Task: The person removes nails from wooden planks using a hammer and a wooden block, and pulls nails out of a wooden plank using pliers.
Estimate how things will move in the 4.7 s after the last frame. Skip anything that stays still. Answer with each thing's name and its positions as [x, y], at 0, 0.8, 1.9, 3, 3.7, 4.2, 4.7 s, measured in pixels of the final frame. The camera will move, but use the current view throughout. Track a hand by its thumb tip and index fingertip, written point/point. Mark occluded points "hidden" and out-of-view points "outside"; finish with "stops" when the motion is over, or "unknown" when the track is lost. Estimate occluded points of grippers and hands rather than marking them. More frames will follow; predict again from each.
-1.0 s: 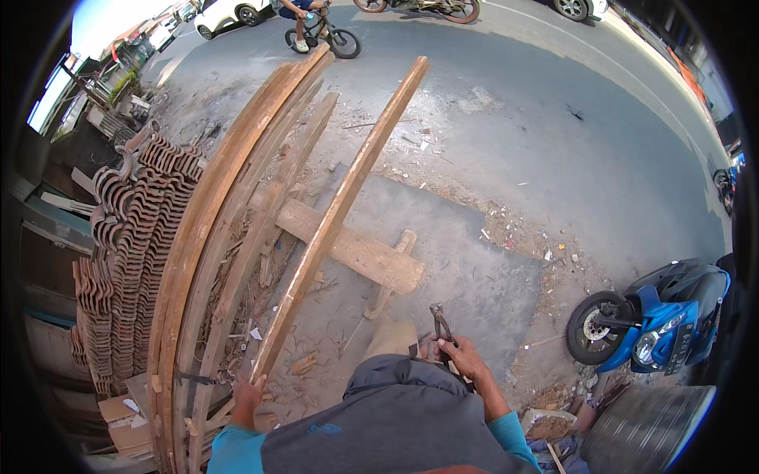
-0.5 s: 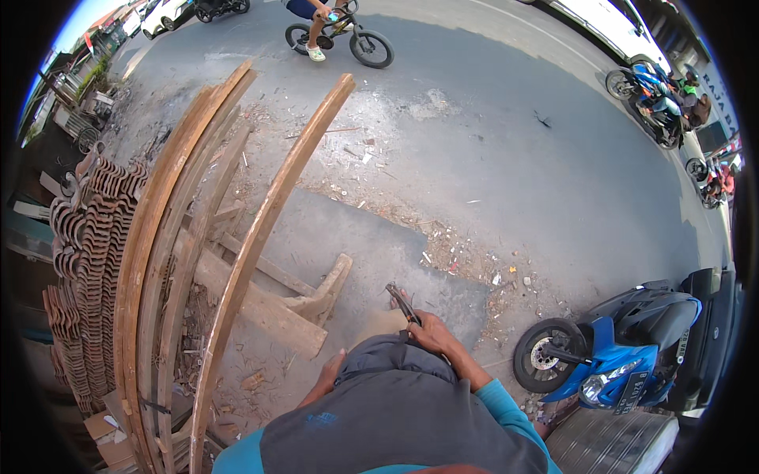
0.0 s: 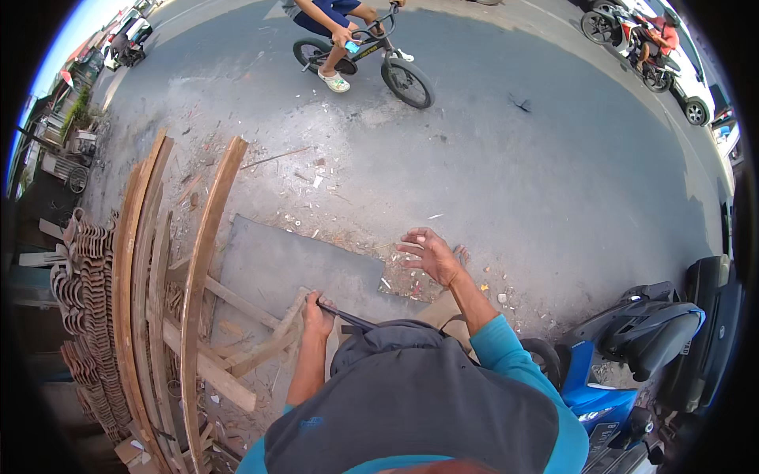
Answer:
long wooden plank with white paint marks: [190, 318] [190, 318] [190, 318] [209, 361] [230, 394] [248, 401] [255, 397]
black long-handled pliers: [347, 316] [372, 279] [362, 396] [293, 446] [208, 404] [213, 430] [212, 438]
left hand: [313, 288]/[318, 294] [350, 253]/[348, 256] [353, 381]/[359, 376] [208, 442]/[184, 434] [207, 434]/[197, 429] [203, 440]/[206, 426] [211, 437]/[205, 424]
right hand: [421, 238]/[410, 231] [449, 254]/[442, 256] [368, 410]/[371, 403] [292, 454]/[299, 452] [211, 412]/[219, 413] [215, 440]/[220, 434] [214, 448]/[218, 440]

